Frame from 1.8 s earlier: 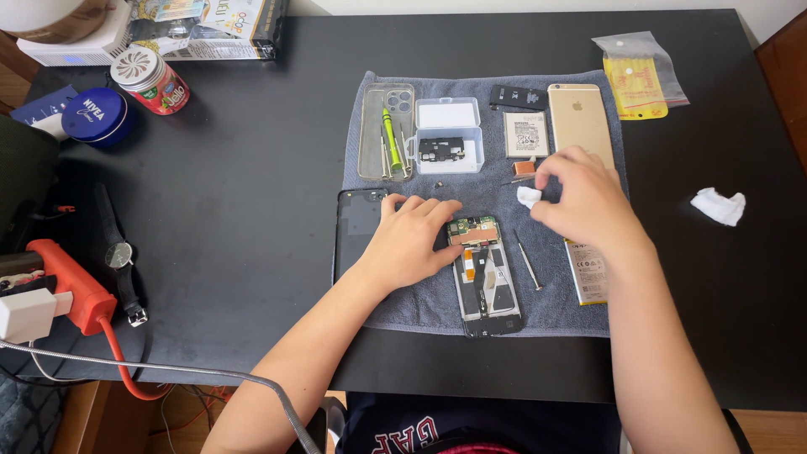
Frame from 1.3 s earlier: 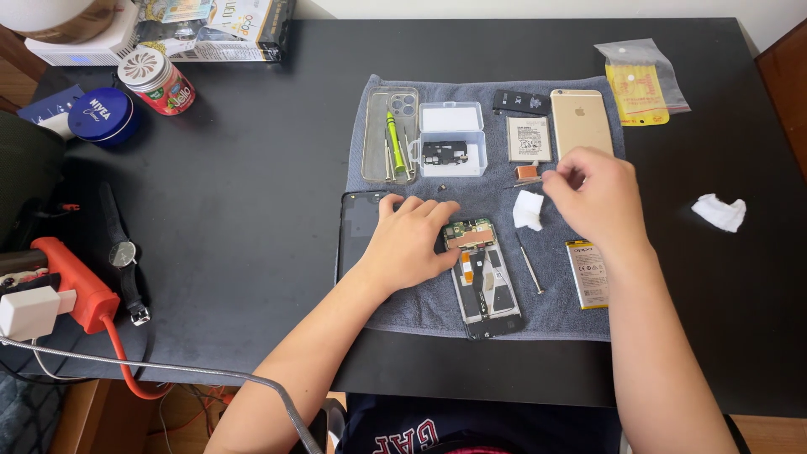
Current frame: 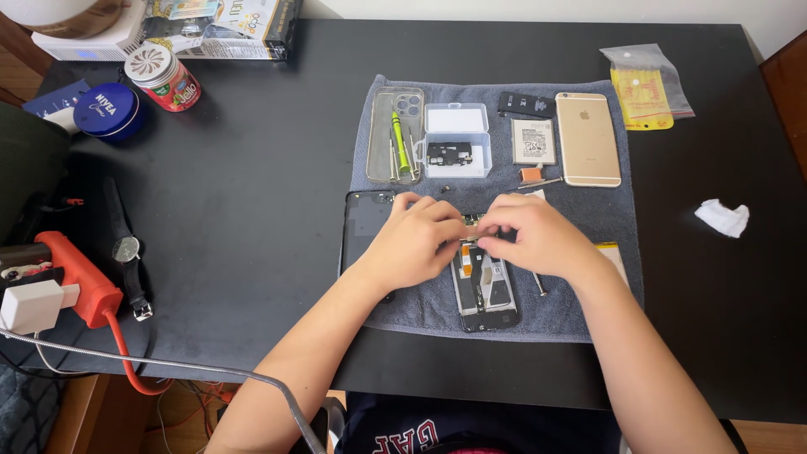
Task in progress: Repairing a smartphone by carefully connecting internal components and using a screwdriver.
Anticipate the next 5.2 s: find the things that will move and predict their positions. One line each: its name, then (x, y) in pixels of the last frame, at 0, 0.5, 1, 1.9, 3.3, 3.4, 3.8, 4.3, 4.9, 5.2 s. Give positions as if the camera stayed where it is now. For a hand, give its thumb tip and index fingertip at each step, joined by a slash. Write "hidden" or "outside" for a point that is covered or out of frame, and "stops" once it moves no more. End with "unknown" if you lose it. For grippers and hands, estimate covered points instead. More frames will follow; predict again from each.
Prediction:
left hand: (454, 246)/(453, 246) (444, 240)/(446, 242) (442, 245)/(452, 249) (443, 245)/(453, 251) (445, 245)/(453, 250) (446, 246)/(453, 249) (455, 246)/(471, 239) (459, 250)/(469, 245) (465, 251)/(470, 250) (468, 250)/(474, 249)

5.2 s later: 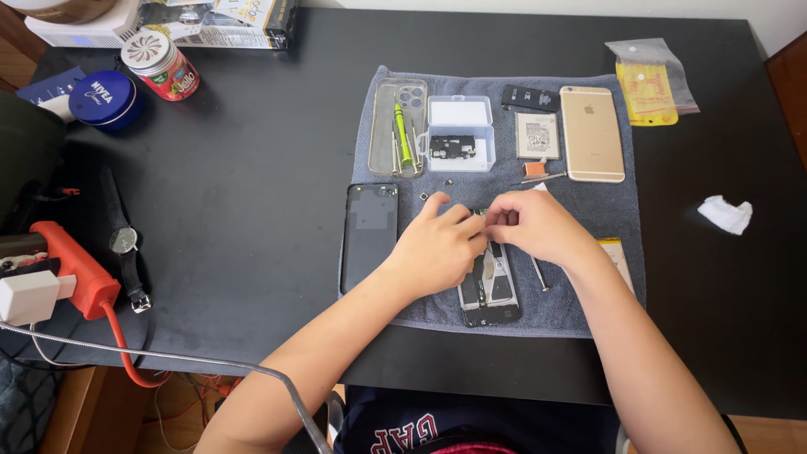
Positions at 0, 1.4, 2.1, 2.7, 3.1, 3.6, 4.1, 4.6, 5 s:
small folded white wipe: (541, 188) hidden hidden (539, 202) (508, 201) (485, 212) (492, 215) (495, 219) (488, 211)
small square camera module: (424, 197) hidden (427, 200) (432, 202) hidden hidden hidden hidden (472, 219)
left hand: (470, 245)/(476, 244) (458, 243)/(458, 210) (426, 208)/(421, 193) (427, 210)/(428, 203) (466, 222)/(464, 218) (471, 225)/(473, 217) (473, 223)/(481, 206) (477, 225)/(484, 213) (470, 224)/(466, 216)
right hand: (492, 236)/(490, 230) (492, 219)/(489, 198) (511, 202)/(504, 200) (534, 207)/(555, 190) (500, 206)/(499, 201) (482, 213)/(471, 189) (480, 220)/(476, 194) (481, 213)/(480, 207) (483, 203)/(481, 197)

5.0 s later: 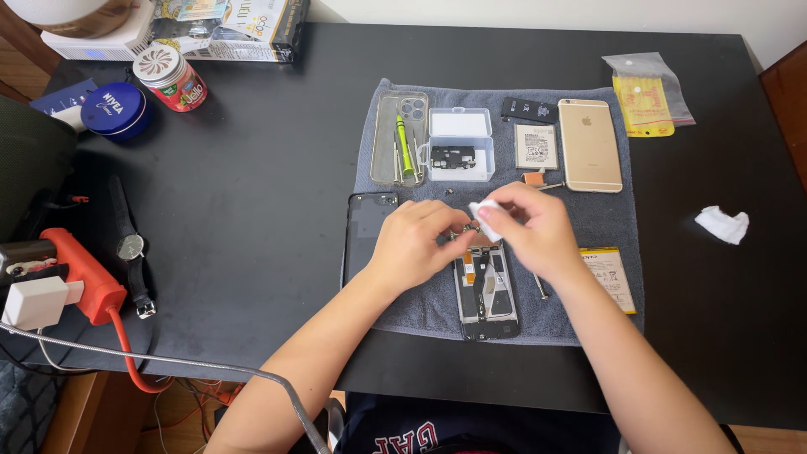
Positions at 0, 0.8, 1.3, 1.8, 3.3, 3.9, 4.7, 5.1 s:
small folded white wipe: (487, 219) (474, 220) (481, 221) (551, 199) (555, 208) stops
small square camera module: (472, 227) (464, 218) (465, 218) (453, 224) (461, 232) stops
left hand: (471, 232)/(466, 224) (465, 224)/(463, 215) (465, 224)/(465, 218) (453, 229)/(452, 221) (454, 241)/(450, 238) (443, 238)/(445, 241) stops
right hand: (482, 212)/(481, 206) (479, 222)/(470, 219) (481, 221)/(471, 218) (536, 203)/(542, 180) (482, 216)/(476, 210) (471, 239)/(468, 246) stops

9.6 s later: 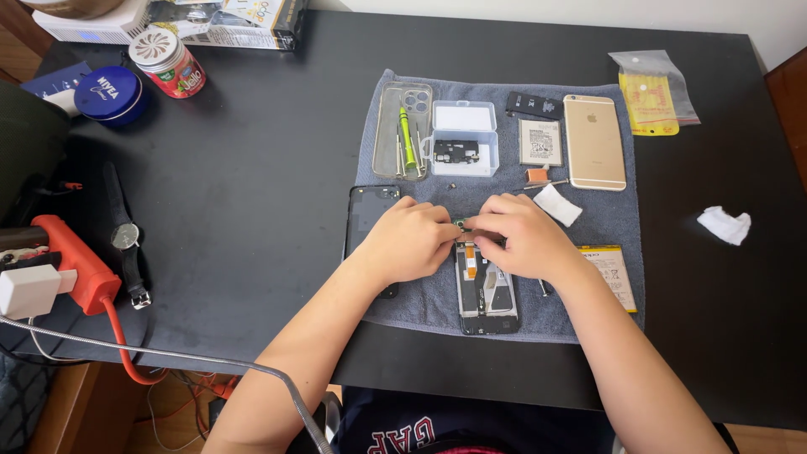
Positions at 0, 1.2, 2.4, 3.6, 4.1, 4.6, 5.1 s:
tiny black camera module: (451, 185) (451, 185) hidden hidden hidden (469, 217) (474, 225)
left hand: (449, 243)/(445, 246) (450, 242)/(449, 237) (444, 191)/(438, 186) (450, 204)/(445, 206) (452, 204)/(450, 207) (453, 220)/(456, 223) (453, 226)/(464, 230)
right hand: (477, 238)/(471, 235) (487, 221)/(481, 212) (507, 204)/(501, 198) (485, 220)/(486, 223) (482, 218)/(484, 225) (486, 226)/(490, 235) (489, 232)/(491, 238)

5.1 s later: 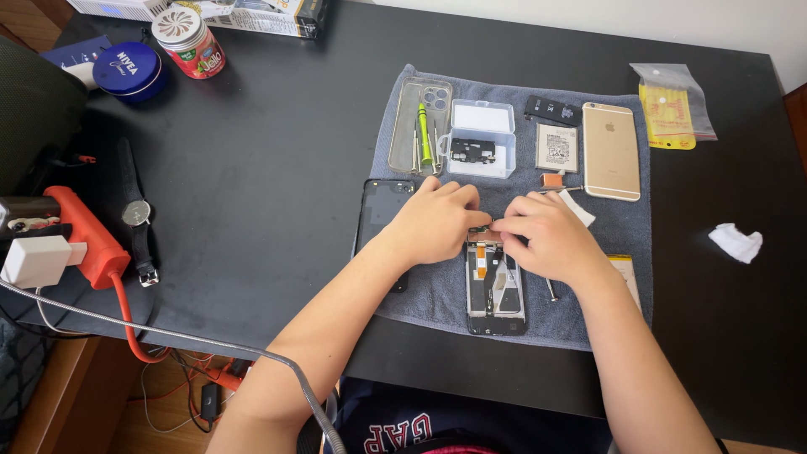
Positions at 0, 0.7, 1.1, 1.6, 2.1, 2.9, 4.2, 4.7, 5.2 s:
left hand: (467, 226)/(477, 230) (467, 230)/(475, 236) (475, 229)/(474, 237) (463, 216)/(464, 220) (462, 217)/(463, 221) (470, 249)/(469, 252) (473, 241)/(464, 239) (465, 207)/(461, 205) (468, 157)/(466, 140)
right hand: (502, 234)/(504, 240) (503, 234)/(505, 242) (503, 235)/(503, 241) (503, 236)/(493, 232) (501, 235)/(497, 238) (512, 249)/(503, 252) (521, 234)/(511, 227) (521, 218)/(517, 213) (531, 211)/(526, 209)

